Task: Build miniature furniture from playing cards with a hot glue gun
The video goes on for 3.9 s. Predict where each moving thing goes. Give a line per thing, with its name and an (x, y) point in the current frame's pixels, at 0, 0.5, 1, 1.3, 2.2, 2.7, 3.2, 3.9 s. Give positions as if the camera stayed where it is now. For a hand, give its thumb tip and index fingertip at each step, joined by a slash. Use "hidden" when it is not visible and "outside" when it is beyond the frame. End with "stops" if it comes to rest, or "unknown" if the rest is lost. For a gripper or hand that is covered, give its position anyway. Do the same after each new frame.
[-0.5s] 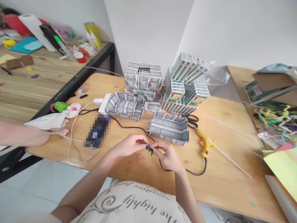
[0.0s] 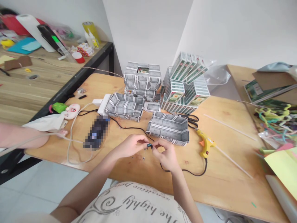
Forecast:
small grey playing-card piece: (150, 146) (150, 145) (157, 139) (160, 138) (162, 134) (158, 135) stops
left hand: (149, 145)/(150, 146) (149, 144)/(150, 145) (145, 138)/(148, 140) (138, 136)/(139, 142) (138, 127)/(137, 135) (153, 133)/(153, 122) (152, 133)/(153, 123) (152, 131)/(155, 124)
right hand: (153, 147)/(152, 150) (153, 148)/(151, 148) (159, 140)/(159, 140) (161, 138)/(161, 142) (164, 134)/(164, 137) (162, 136)/(160, 135) stops

